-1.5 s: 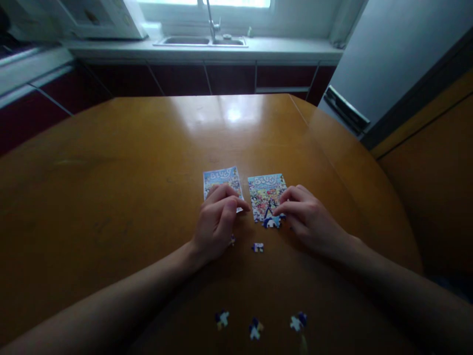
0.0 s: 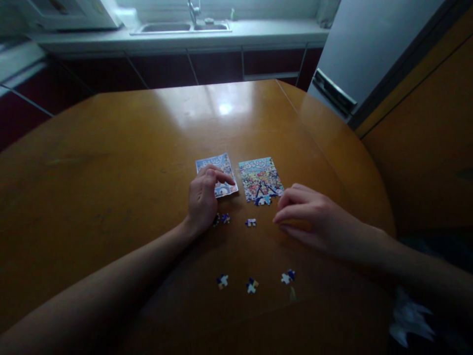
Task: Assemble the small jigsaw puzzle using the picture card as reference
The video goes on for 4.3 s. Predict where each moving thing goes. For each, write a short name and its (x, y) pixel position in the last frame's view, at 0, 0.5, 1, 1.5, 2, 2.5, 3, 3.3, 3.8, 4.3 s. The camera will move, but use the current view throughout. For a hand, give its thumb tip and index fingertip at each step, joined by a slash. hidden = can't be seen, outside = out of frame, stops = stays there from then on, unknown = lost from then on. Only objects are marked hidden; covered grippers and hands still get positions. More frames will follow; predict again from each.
white and purple puzzle piece: (288, 277) (287, 275) (274, 197) (274, 198) (274, 199) (275, 199) (275, 199) hidden hidden hidden
left hand: (211, 168)/(233, 185) (218, 173)/(235, 188) (218, 173)/(235, 189) (217, 173)/(235, 189) (216, 174)/(235, 189) (215, 173)/(234, 187) (185, 163)/(209, 175) (163, 157)/(189, 165) (169, 155)/(195, 164) (184, 158)/(189, 155)
right hand: (282, 228)/(278, 232) (292, 280)/(290, 280) (279, 199)/(277, 199) (281, 200)/(274, 199) (284, 204)/(272, 205) (289, 197)/(279, 204) (294, 184)/(278, 187) (275, 164)/(264, 167) (276, 166)/(269, 171) (276, 169)/(269, 173)

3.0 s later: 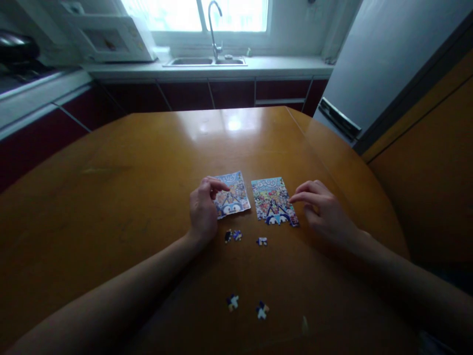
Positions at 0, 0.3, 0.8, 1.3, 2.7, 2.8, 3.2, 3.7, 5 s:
blue puzzle piece: (237, 236) (237, 236) (237, 236) (237, 236) (246, 245) (245, 245) (268, 215) (263, 223) (263, 222)
left hand: (207, 181)/(227, 192) (188, 173)/(209, 181) (192, 172)/(214, 181) (205, 175)/(210, 173) stops
right hand: (306, 205)/(290, 207) (289, 185)/(278, 188) (288, 186)/(281, 191) (288, 189)/(281, 192) (247, 246)/(247, 248) (249, 243)/(249, 243) (271, 212)/(271, 210) (264, 222)/(265, 224) (270, 222)/(265, 229)

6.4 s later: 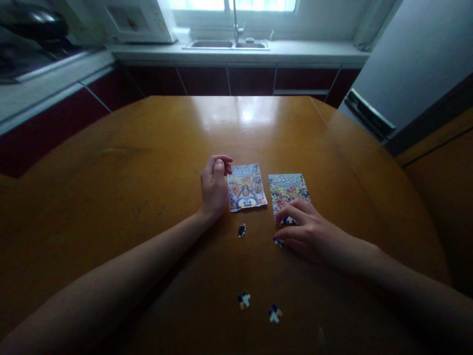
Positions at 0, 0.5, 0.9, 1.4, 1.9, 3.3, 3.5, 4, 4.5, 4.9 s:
pale lilac puzzle piece: (279, 242) (280, 248) (280, 243) (281, 244) (282, 230) (281, 226) (282, 227) (282, 228) hidden hidden
dark navy puzzle piece: (242, 231) (242, 231) (242, 231) (242, 231) (242, 231) (242, 231) (242, 231) (242, 231) (253, 253) (258, 244)
left hand: (221, 161)/(232, 163) (222, 161)/(232, 163) (222, 161)/(232, 164) (223, 161)/(233, 164) (223, 160)/(233, 164) (271, 227)/(280, 229) (272, 228)/(282, 229) (231, 170)/(241, 165) (228, 164)/(236, 162) (230, 164)/(238, 163)
right hand: (284, 241)/(276, 242) (284, 247)/(276, 247) (282, 246)/(284, 245) (284, 249)/(284, 247) (285, 232)/(286, 233) (315, 186)/(311, 189) (314, 187)/(310, 189) (295, 223)/(284, 219) (260, 271)/(256, 263) (265, 249)/(259, 244)

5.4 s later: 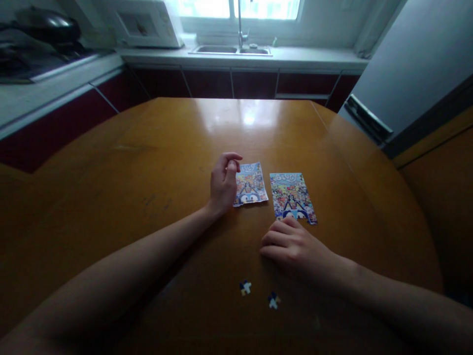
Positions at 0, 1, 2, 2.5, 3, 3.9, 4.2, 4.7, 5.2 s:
dark navy puzzle piece: (264, 237) (277, 241) (277, 241) (277, 241) (277, 241) (277, 241) (277, 241) (277, 241) (274, 246)
white, navy and yellow puzzle piece: (245, 288) (248, 283) (290, 217) (289, 216) (287, 218) (288, 218) (289, 218) (291, 217) hidden
left hand: (234, 161)/(242, 161) (234, 162)/(242, 161) (271, 220)/(282, 222) (273, 222)/(283, 224) (274, 221)/(283, 224) (276, 223)/(288, 222) (275, 225)/(286, 221) (277, 231)/(291, 226) (279, 223)/(286, 221)
right hand: (265, 256)/(261, 256) (250, 284)/(251, 283) (294, 223)/(293, 224) (292, 222)/(290, 223) (293, 221)/(290, 222) (297, 223)/(289, 222) (313, 213)/(304, 213) (314, 213)/(306, 214) (280, 249)/(273, 247)

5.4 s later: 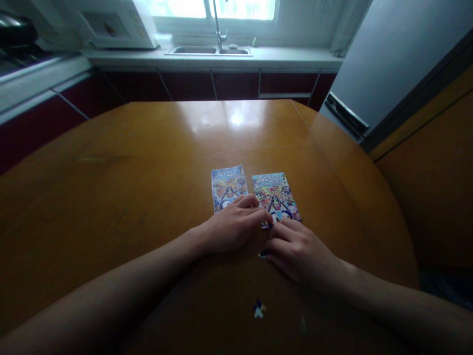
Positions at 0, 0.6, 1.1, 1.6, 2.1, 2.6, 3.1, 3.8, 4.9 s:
dark navy puzzle piece: (263, 254) (274, 251) (282, 223) (280, 222) (280, 223) (280, 221) (284, 223) (284, 223) hidden
white, navy and orange puzzle piece: (259, 310) (259, 310) (259, 310) (259, 310) (259, 310) (259, 310) (259, 311) (296, 221) (287, 220)
left hand: (259, 226)/(269, 224) (257, 226)/(273, 230) (256, 228)/(277, 229) (255, 229)/(277, 229) (260, 231)/(278, 228) (265, 234)/(283, 224) stops
right hand: (267, 255)/(268, 256) (278, 248)/(279, 251) (287, 226)/(285, 228) (285, 223)/(285, 225) (285, 223)/(286, 227) (289, 227)/(283, 230) (265, 316)/(262, 309) (297, 226)/(299, 225) (293, 227)/(288, 223)

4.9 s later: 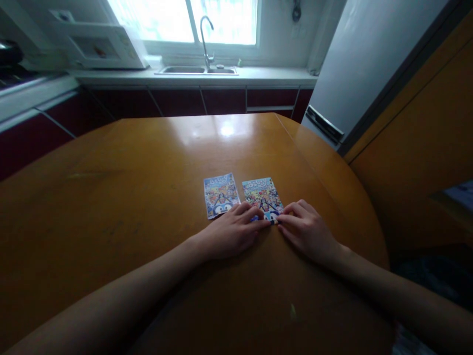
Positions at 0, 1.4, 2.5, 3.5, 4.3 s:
picture reference card: (222, 195) (222, 195) (225, 196) (281, 176) (281, 176)
small jigsaw puzzle: (262, 200) (260, 202) (311, 179) stops
left hand: (256, 233)/(271, 224) (257, 218)/(255, 192) (235, 191)/(237, 176) (241, 195)/(239, 178) (301, 240)/(307, 220)
right hand: (281, 225)/(276, 222) (268, 213)/(262, 195) (286, 187)/(279, 183) (258, 216)/(250, 196) outside

